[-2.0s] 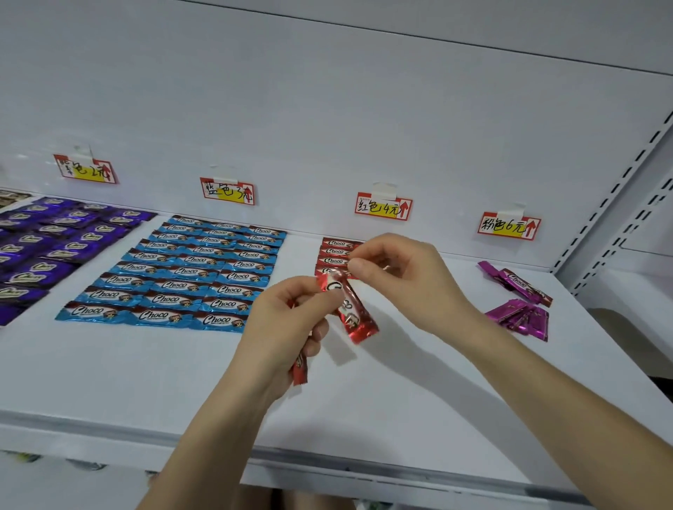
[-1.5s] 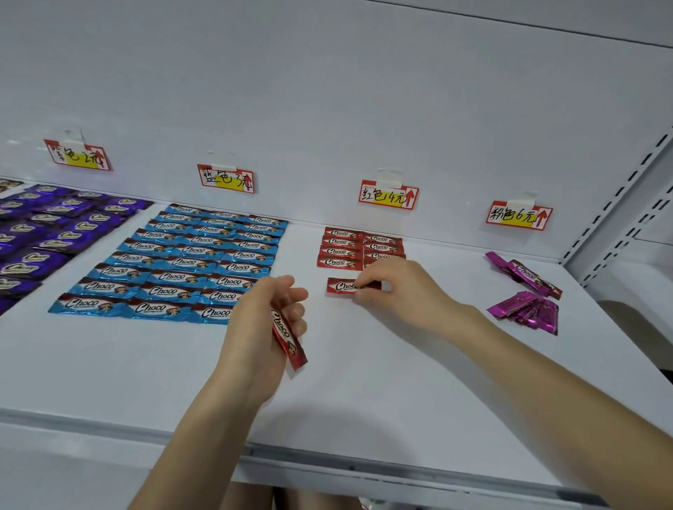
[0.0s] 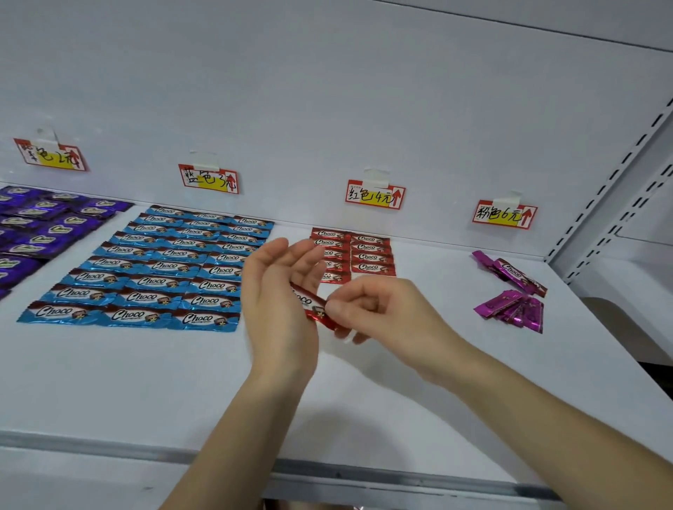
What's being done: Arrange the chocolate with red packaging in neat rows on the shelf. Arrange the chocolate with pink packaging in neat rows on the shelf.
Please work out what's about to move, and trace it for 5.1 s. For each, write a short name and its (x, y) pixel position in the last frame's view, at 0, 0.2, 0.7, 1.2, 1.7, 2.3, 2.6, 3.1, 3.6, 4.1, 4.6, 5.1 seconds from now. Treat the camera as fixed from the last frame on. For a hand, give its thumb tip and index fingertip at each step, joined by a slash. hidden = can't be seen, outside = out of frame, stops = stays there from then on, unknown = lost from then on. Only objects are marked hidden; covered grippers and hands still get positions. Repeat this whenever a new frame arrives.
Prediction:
red Choco bar: (313, 306) (344, 291) (360, 302) (387, 282) (371, 280) stops
bunch of pink Choco bars: (513, 309) (513, 309) (513, 309) (513, 309) (513, 309) (513, 309) (513, 309) (559, 305) (531, 306) (531, 354) (595, 383) (592, 385)
small stack of pink Choco bars: (510, 273) (510, 273) (510, 273) (510, 273) (510, 273) (510, 273) (510, 273) (510, 273) (498, 265) (539, 291) hidden hidden
left hand: (293, 263)/(289, 235) (327, 268)/(340, 254) (346, 290)/(348, 282) (345, 302)/(340, 285) (352, 324)/(338, 294) (354, 326)/(341, 296) (393, 336)/(375, 325) (570, 314)/(499, 279) (488, 300)/(474, 293) (478, 318)/(480, 329) (502, 287)/(533, 302) (504, 289)/(525, 313)
right hand: (323, 304)/(323, 307) (363, 273)/(361, 268) (376, 266)/(375, 257) (396, 288)/(395, 283) (381, 282)/(382, 285) (381, 281)/(383, 285) (475, 278)/(465, 281) (553, 265)/(555, 281) (489, 268)/(489, 273) (525, 288)/(539, 303) (511, 323)/(492, 307) (553, 267)/(535, 265)

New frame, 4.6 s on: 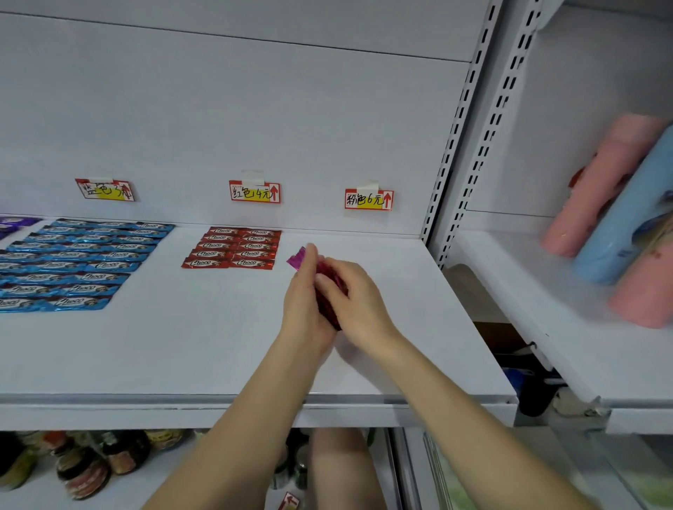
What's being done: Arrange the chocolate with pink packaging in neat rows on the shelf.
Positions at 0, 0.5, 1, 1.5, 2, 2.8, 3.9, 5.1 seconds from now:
red Choco bar: hidden hidden hidden hidden hidden (296, 283) (302, 280) (310, 272)
bunch of pink Choco bars: (323, 294) (316, 294) (299, 274) (310, 272) (301, 264) (288, 246) (297, 238) (251, 258)
pink Choco bar: hidden (367, 239) (366, 248) (355, 285) (347, 272) (344, 242) (334, 236) (334, 236)
left hand: (309, 245)/(334, 255) (311, 247)/(333, 266) (324, 266)/(319, 260) (336, 281)/(334, 280) (326, 271)/(323, 274) (313, 248)/(311, 254) (321, 257)/(332, 256) (280, 255)/(282, 247)
right hand: (316, 273)/(308, 264) (353, 228)/(339, 227) (365, 212)/(341, 220) (340, 303)/(331, 256) (353, 285)/(350, 273) (350, 244)/(348, 246) (335, 221)/(331, 229) (311, 280)/(315, 281)

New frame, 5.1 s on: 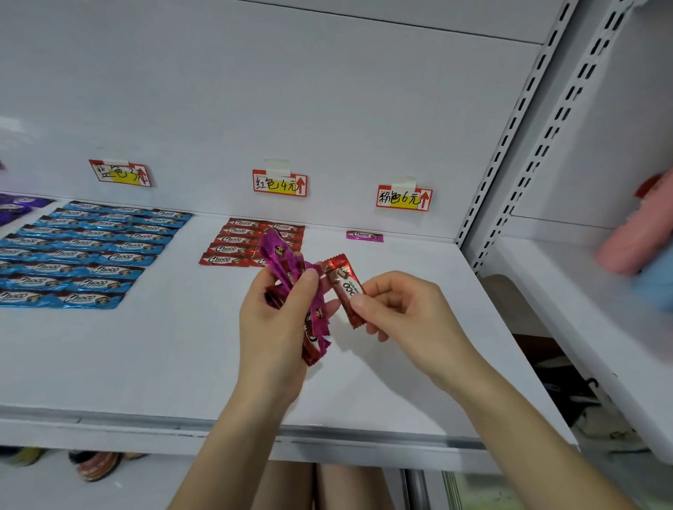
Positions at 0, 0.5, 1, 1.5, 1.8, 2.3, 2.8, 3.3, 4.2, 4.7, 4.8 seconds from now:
red Choco bar: (347, 289) (322, 289) (282, 334) (241, 281) (228, 285) (215, 274) stops
bunch of pink Choco bars: (298, 294) (294, 318) (228, 332) (158, 337) (150, 338) (150, 338) (151, 338) (156, 335) (306, 318) (299, 331) (297, 334)
pink Choco bar: hidden hidden hidden hidden hidden hidden hidden hidden (329, 295) (339, 304) (334, 316)
left hand: (315, 268)/(318, 259) (313, 305)/(318, 298) (249, 315)/(251, 305) (167, 302)/(177, 299) (161, 301)/(167, 299) (158, 301)/(163, 296) (158, 300)/(163, 297) (164, 300)/(172, 292) (323, 277)/(334, 270) (305, 282)/(322, 291) (312, 289)/(323, 295)
right hand: (348, 298)/(352, 300) (321, 300)/(318, 305) (289, 334)/(285, 323) (241, 286)/(237, 285) (225, 283)/(237, 293) (208, 283)/(209, 274) (209, 281)/(210, 265) (213, 271)/(215, 264) (344, 300)/(347, 297) (370, 287)/(364, 293) (365, 306)/(361, 305)

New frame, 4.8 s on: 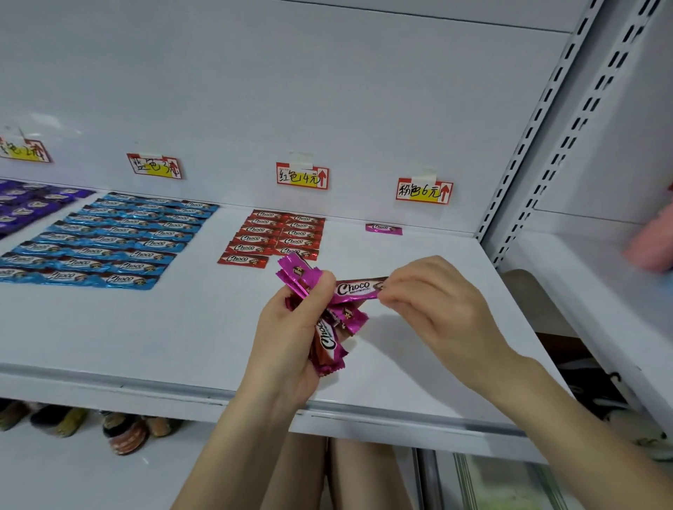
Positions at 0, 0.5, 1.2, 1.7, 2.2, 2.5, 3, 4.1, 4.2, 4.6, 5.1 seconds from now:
bunch of pink Choco bars: (320, 313) (320, 323) (355, 276) (367, 264) (369, 260) (363, 262) (347, 296) (350, 293) (350, 296) (354, 275) (347, 276)
pink Choco bar: (359, 288) (353, 303) (429, 217) (425, 218) (423, 217) (429, 219) stops
pink Choco bar: hidden hidden hidden hidden hidden hidden (390, 261) (406, 289) (403, 290) (395, 258) (379, 242)
left hand: (334, 272)/(344, 279) (344, 292)/(336, 283) (368, 249)/(371, 254) (377, 246)/(382, 241) (381, 241)/(385, 238) (382, 237)/(385, 238) (367, 249)/(385, 266) (378, 264)/(377, 251) (379, 266)/(380, 261) (378, 247)/(378, 249) (355, 252)/(360, 245)
right hand: (385, 289)/(381, 289) (379, 297)/(384, 273) (434, 238)/(429, 236) (424, 238)/(419, 240) (422, 234)/(415, 234) (424, 222)/(418, 214) (403, 243)/(414, 234) (407, 275)/(392, 273) (405, 276)/(391, 274) (394, 268)/(388, 256) (385, 242)/(379, 240)

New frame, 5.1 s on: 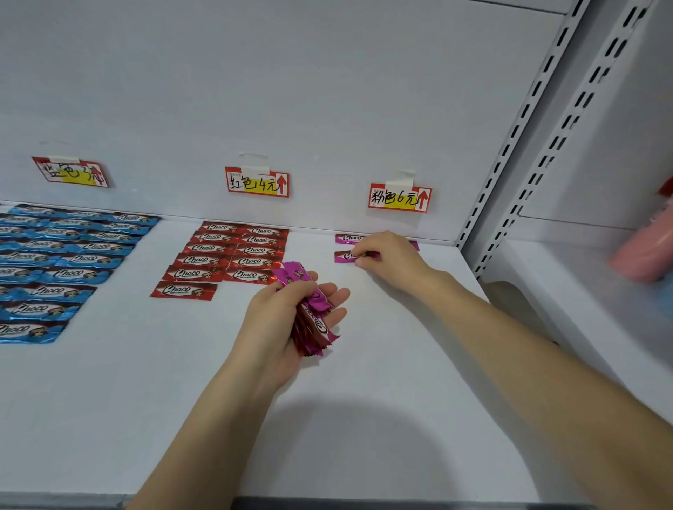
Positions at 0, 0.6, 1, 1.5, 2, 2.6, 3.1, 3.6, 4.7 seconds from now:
bunch of pink Choco bars: (309, 311) (306, 305) (308, 303) (320, 323) (328, 352) (320, 347) (328, 342) (335, 311) (334, 311)
pink Choco bar: hidden hidden hidden (343, 277) (374, 305) (388, 318) (397, 307) (388, 285) (393, 252)
left hand: (319, 282)/(325, 271) (318, 277)/(322, 266) (319, 279)/(325, 268) (350, 278)/(353, 274) (357, 288)/(373, 295) (375, 322)/(362, 307) (367, 300)/(376, 305) (368, 276)/(374, 279) (352, 285)/(360, 273)
right hand: (357, 257)/(351, 254) (357, 247)/(355, 254) (358, 246)/(354, 251) (357, 241)/(351, 245) (405, 290)/(406, 292) (422, 286)/(411, 275) (406, 304)/(415, 283) (390, 298)/(382, 279) (402, 254)/(395, 250)

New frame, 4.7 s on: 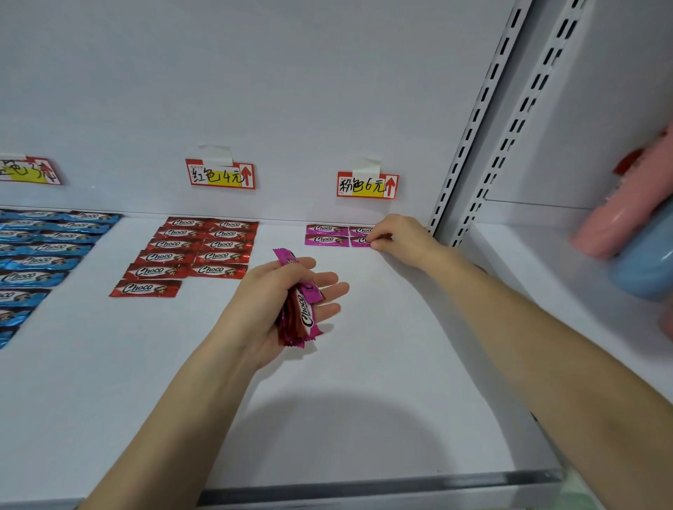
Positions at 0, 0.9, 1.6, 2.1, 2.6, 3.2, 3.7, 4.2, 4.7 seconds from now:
bunch of pink Choco bars: (299, 301) (284, 327) (277, 327) (274, 309) (269, 309) (267, 309) (280, 316) (277, 349) (300, 331)
pink Choco bar: hidden (327, 264) (325, 271) (326, 256) (321, 251) stops
pink Choco bar: hidden hidden hidden hidden (280, 290) (277, 289) (290, 272) (318, 281) (379, 257)
left hand: (316, 274)/(324, 262) (321, 256)/(334, 263) (292, 254)/(296, 264) (269, 288)/(276, 268) (272, 286)/(277, 266) (271, 280)/(281, 258) (281, 260)/(285, 238) (300, 284)/(312, 275) (310, 286)/(320, 286)
right hand: (373, 242)/(367, 239) (344, 243)/(344, 236) (335, 280)/(331, 267) (335, 258)/(331, 256) (332, 251)/(327, 255) (330, 245)/(328, 243) (301, 287)/(301, 283) (336, 268)/(331, 260) (384, 268)/(376, 256)

